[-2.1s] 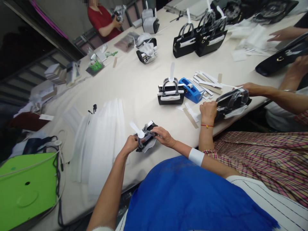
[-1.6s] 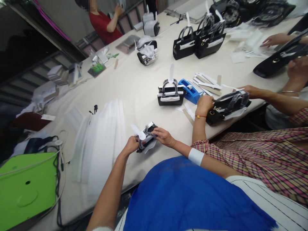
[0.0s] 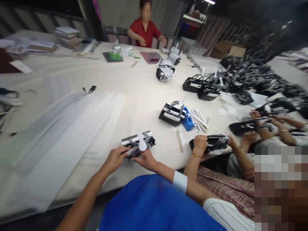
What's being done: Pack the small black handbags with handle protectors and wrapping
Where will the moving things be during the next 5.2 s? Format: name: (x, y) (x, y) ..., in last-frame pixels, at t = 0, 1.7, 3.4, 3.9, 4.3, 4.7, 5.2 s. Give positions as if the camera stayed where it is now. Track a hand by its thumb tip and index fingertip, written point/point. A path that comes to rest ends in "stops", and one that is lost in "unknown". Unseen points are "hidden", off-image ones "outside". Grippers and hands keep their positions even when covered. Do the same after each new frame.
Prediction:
left hand: (130, 153)/(133, 150) (136, 147)/(137, 149) (139, 149)/(136, 153) (134, 147)/(137, 147) (128, 157)/(136, 147) stops
right hand: (132, 159)/(134, 155) (151, 148)/(149, 142) (155, 146)/(149, 147) (151, 148)/(149, 146) unknown

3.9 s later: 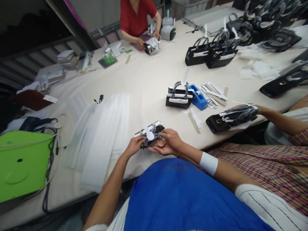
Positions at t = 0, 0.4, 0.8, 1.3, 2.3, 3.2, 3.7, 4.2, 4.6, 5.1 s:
left hand: (145, 140)/(148, 139) (142, 149)/(147, 139) (142, 148)/(144, 138) (142, 148)/(144, 142) (143, 151)/(146, 148) (143, 153)/(143, 147) (146, 153)/(147, 149) (146, 152)/(146, 150) (146, 152)/(145, 152) (152, 154)/(150, 147)

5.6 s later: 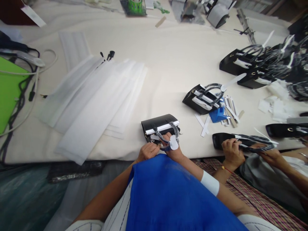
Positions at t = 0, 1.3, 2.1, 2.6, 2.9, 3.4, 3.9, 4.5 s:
left hand: (160, 150)/(161, 146) (159, 148)/(161, 144) (161, 150)/(163, 144) (151, 145)/(155, 141) (154, 144)/(159, 139) (155, 143)/(162, 140) (155, 143)/(157, 138) (153, 142)/(156, 139)

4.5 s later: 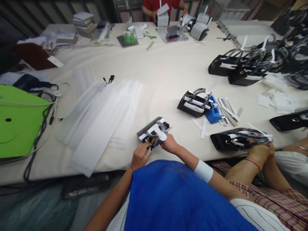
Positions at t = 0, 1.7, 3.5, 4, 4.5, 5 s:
right hand: (160, 141)/(154, 139) (161, 145)/(159, 144) (156, 139)/(152, 139) (157, 140)/(154, 141) (157, 140)/(154, 143) (156, 137)/(151, 138)

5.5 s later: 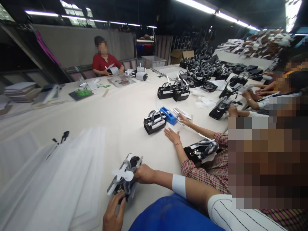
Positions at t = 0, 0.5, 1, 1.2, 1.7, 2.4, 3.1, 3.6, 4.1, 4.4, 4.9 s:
small black handbag with white handle protector: (125, 178) (126, 173) (131, 171) (135, 169) (133, 171) (136, 169) (139, 167) stops
left hand: (124, 199)/(125, 192) (128, 192)/(129, 190) (140, 180)/(141, 179) (144, 182)/(146, 178) (140, 183)/(141, 179) (139, 185)/(142, 177) (125, 199)/(128, 189) (123, 205)/(126, 194) (124, 203)/(127, 194) (126, 205)/(129, 195) (125, 211)/(129, 200)
right hand: (133, 181)/(130, 182) (134, 176)/(129, 172) (141, 167)/(136, 161) (148, 168)/(143, 162) (148, 179)/(140, 173) (155, 172)/(153, 168) (165, 175)/(162, 172) (161, 178)/(159, 176) (165, 181)/(162, 179) (166, 184)/(162, 181) (166, 186)/(162, 183)

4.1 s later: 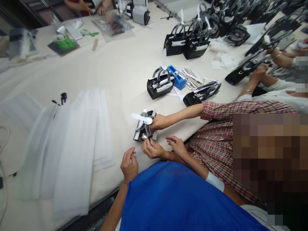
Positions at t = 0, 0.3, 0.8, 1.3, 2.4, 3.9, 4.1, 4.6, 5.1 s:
small black handbag with white handle protector: (145, 127) (145, 127) (145, 127) (145, 127) (147, 127) (151, 124) (150, 126) (155, 126) (153, 127)
left hand: (132, 154)/(135, 148) (134, 155)/(136, 149) (134, 159)/(137, 152) (134, 157)/(137, 150) (150, 141)/(151, 136) (151, 138)/(154, 136) (150, 137)/(152, 134) (158, 142)/(156, 136) (154, 141)/(155, 136)
right hand: (169, 140)/(166, 138) (169, 142)/(166, 140) (169, 143)/(166, 141) (165, 142)/(162, 140) (159, 136)/(156, 134) (157, 137)/(154, 136) (161, 131)/(157, 129) (167, 116)/(163, 116) (161, 117)/(159, 119)

